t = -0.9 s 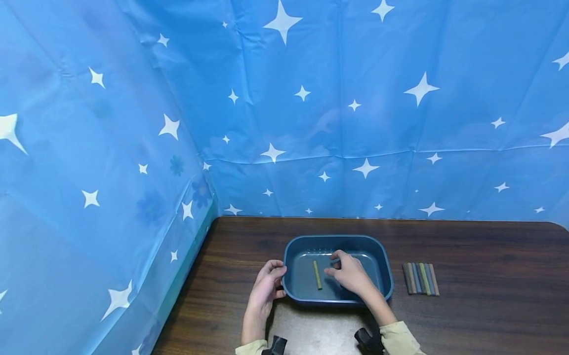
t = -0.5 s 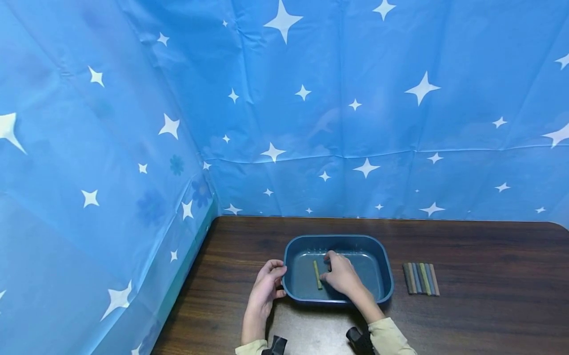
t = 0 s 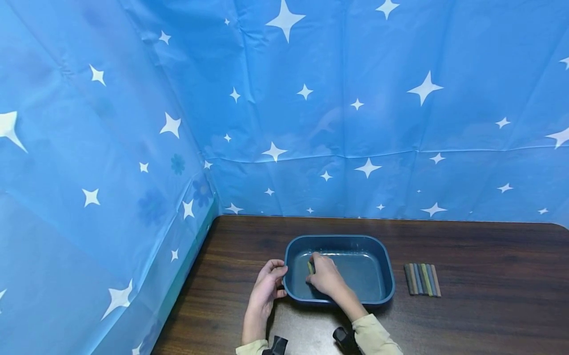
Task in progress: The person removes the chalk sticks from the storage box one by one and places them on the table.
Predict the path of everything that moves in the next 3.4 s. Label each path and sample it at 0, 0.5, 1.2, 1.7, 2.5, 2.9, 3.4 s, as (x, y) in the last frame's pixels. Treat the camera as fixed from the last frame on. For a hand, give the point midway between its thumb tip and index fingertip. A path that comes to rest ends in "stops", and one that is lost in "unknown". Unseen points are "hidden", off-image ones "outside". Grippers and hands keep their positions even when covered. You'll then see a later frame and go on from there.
yellow chalk stick: (311, 270) (299, 271) (308, 262) (335, 246) (400, 245) (427, 256) (440, 274)
right hand: (299, 262) (293, 264) (299, 249) (325, 234) (386, 233) (412, 243) (425, 260)

